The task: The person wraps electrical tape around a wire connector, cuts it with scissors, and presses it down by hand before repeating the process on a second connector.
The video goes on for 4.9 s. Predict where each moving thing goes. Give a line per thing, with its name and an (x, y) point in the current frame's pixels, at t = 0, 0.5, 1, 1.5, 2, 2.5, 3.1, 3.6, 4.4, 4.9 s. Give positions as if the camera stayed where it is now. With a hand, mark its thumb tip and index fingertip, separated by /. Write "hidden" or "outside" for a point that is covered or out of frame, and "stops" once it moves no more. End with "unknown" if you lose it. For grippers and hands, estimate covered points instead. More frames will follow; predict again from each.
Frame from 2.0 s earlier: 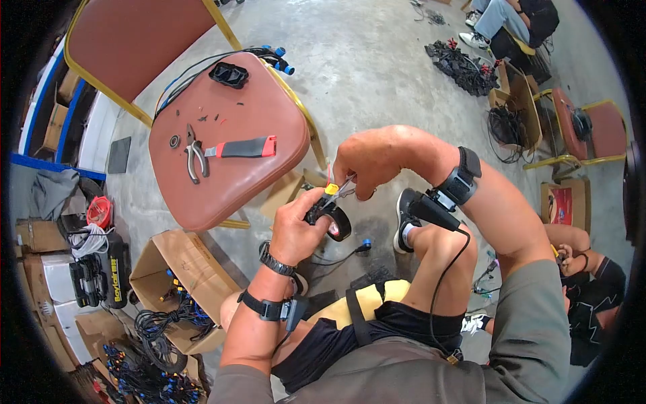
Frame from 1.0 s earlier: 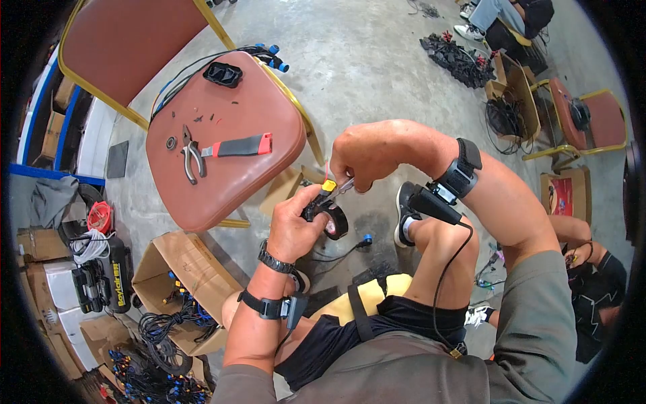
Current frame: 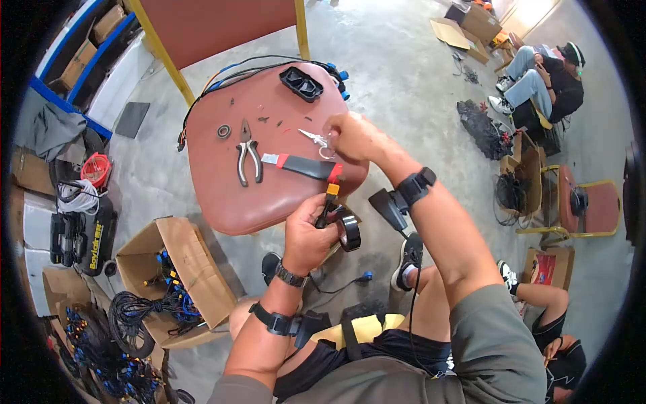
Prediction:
black electrical tape roll: (348, 231) (355, 217) (342, 138) stops
black cable with yellow connector: (326, 210) (335, 207) (333, 197) (362, 222) (390, 214) (389, 223) (393, 216) (381, 207) (378, 216) (370, 214)
left hand: (342, 222)/(337, 195) (352, 214)/(341, 189) (332, 195)/(333, 184) (349, 187)/(362, 209) (392, 217)/(394, 207) (395, 231)/(390, 214) (384, 230)/(404, 214) (377, 211)/(373, 199) (385, 222)/(381, 208) (377, 215)/(376, 206)
right hand: (332, 136)/(331, 130) (367, 228)/(362, 196) (361, 148)/(351, 125) (381, 222)/(377, 205) (405, 219)/(406, 212) (408, 214)/(406, 211) (396, 203)/(393, 212) (406, 207)/(404, 193) (405, 200)/(400, 197) (386, 216)/(385, 214)

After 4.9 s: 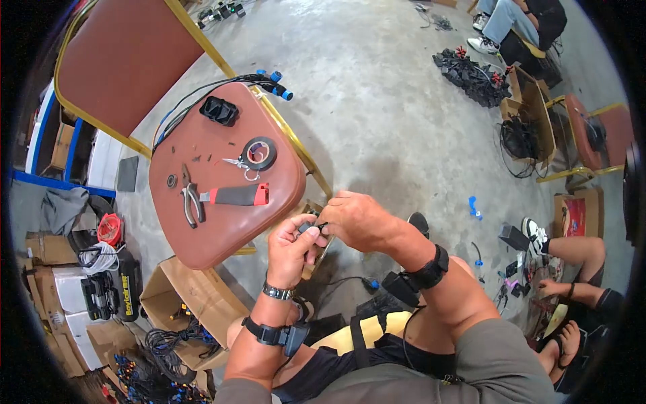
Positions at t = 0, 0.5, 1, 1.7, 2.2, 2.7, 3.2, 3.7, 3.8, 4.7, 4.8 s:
black cable with yellow connector: (308, 228) (308, 232) (308, 223) (313, 222) (309, 228) (310, 222) (326, 201) (342, 209) (344, 211) (357, 177) (360, 174)
left hand: (315, 229)/(315, 217) (322, 232)/(313, 216) (314, 229)/(313, 219) (316, 231)/(317, 226) (315, 235)/(311, 222) (311, 229)/(305, 210) (318, 228)/(322, 224) (328, 234)/(336, 240) (329, 235)/(337, 241) (333, 241)/(341, 239) (336, 240)/(342, 238)
right hand: (329, 225)/(327, 223) (329, 229)/(331, 228) (329, 221)/(331, 216) (332, 222)/(333, 217) (328, 229)/(335, 224) (331, 214)/(330, 209) (344, 183)/(341, 188) (337, 191)/(343, 193) (335, 187)/(344, 193) (362, 142)/(356, 151) (368, 137)/(358, 143)

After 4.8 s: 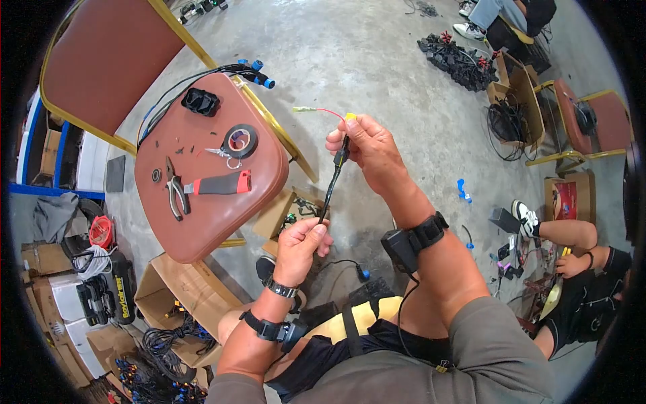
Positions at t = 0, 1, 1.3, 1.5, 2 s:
black cable with yellow connector: (341, 157) (288, 176) (302, 178) (308, 177) (331, 137)
left hand: (320, 225)/(327, 223) (300, 214)/(309, 215) (312, 220)/(318, 219) (314, 221)/(324, 221) (311, 218)/(319, 220)
right hand: (348, 119)/(339, 126) (309, 164)/(298, 144) (314, 154)/(307, 143) (319, 147)/(314, 146) (357, 112)/(353, 111)

